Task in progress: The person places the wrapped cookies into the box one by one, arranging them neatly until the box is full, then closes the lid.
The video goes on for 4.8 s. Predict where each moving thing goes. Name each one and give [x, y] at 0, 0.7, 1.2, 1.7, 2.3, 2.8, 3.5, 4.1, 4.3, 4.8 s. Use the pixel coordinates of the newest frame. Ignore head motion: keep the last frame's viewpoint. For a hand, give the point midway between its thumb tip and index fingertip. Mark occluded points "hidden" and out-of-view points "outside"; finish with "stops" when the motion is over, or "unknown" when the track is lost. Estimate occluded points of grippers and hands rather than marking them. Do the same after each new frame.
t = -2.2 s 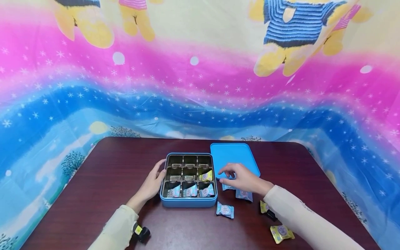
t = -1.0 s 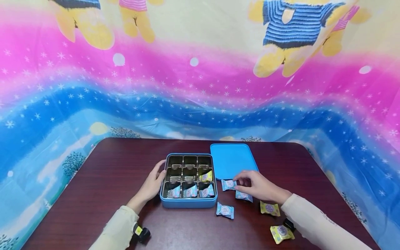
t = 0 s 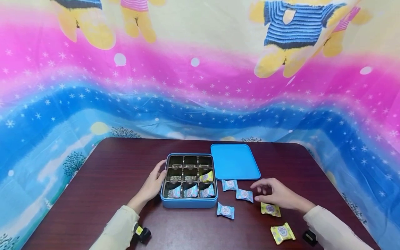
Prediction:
yellow wrapped cookie: [270, 209] [270, 209] [270, 209] [270, 209] [270, 209] [270, 208] [269, 204] [264, 202] [262, 200] [258, 196]
right hand: [255, 194] [269, 202] [277, 207] [277, 208] [276, 209] [277, 209] [276, 205] [270, 201] [268, 201] [264, 197]

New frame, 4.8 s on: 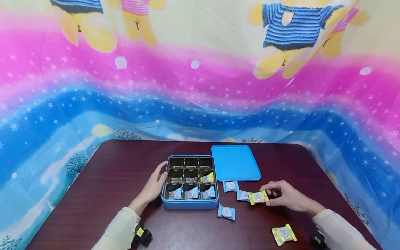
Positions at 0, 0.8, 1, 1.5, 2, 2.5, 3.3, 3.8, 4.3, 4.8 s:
yellow wrapped cookie: [258, 197] [248, 189] [246, 188] [241, 185] [236, 182] [232, 179] [225, 177] [219, 176] [212, 175] [206, 174]
right hand: [265, 198] [255, 189] [252, 188] [248, 185] [242, 182] [237, 180] [230, 178] [225, 177] [218, 175] [211, 173]

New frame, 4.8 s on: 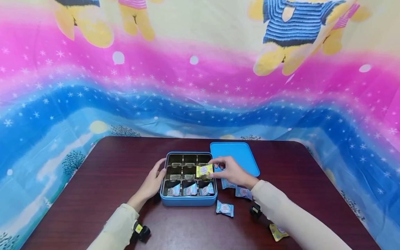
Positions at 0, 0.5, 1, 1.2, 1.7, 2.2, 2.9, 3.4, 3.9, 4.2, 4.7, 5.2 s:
yellow wrapped cookie: [205, 171] [199, 171] [194, 172] [192, 173] stops
right hand: [210, 171] [204, 170] [198, 172] [197, 172] [194, 174] [193, 174] [195, 171] [201, 171] [211, 176] [219, 179] [231, 188] [246, 194]

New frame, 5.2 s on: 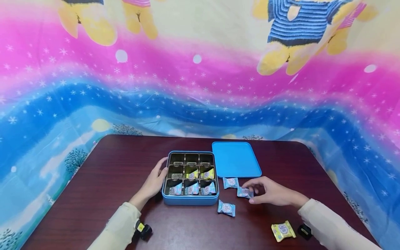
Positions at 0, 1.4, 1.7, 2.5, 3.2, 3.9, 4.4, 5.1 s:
yellow wrapped cookie: [283, 231] [281, 227] [275, 216] [273, 213] [270, 207] [267, 200] [263, 195] [256, 191]
right hand: [248, 194] [272, 216] [269, 211] [275, 211] [275, 207] [272, 201] [267, 197] [259, 192]

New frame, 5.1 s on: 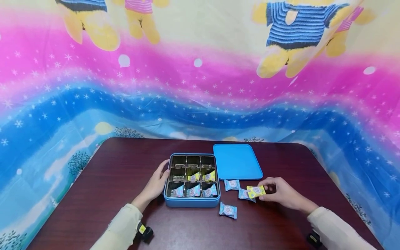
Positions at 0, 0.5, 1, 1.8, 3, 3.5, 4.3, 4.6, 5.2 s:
yellow wrapped cookie: [256, 192] [249, 188] [244, 183] [234, 179] [215, 174] [207, 172] [194, 172] [190, 172] [183, 172]
right hand: [261, 194] [254, 191] [248, 186] [237, 182] [218, 177] [211, 174] [197, 175] [193, 175] [186, 174]

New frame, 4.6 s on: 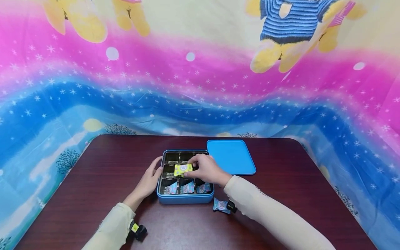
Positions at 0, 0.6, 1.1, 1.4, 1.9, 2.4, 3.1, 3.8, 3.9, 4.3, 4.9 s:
yellow wrapped cookie: [183, 169] [176, 169] [173, 171] stops
right hand: [187, 172] [180, 172] [177, 172] [176, 172] [174, 173] [173, 173] [174, 171] [184, 169] [186, 169] [192, 169] [205, 169]

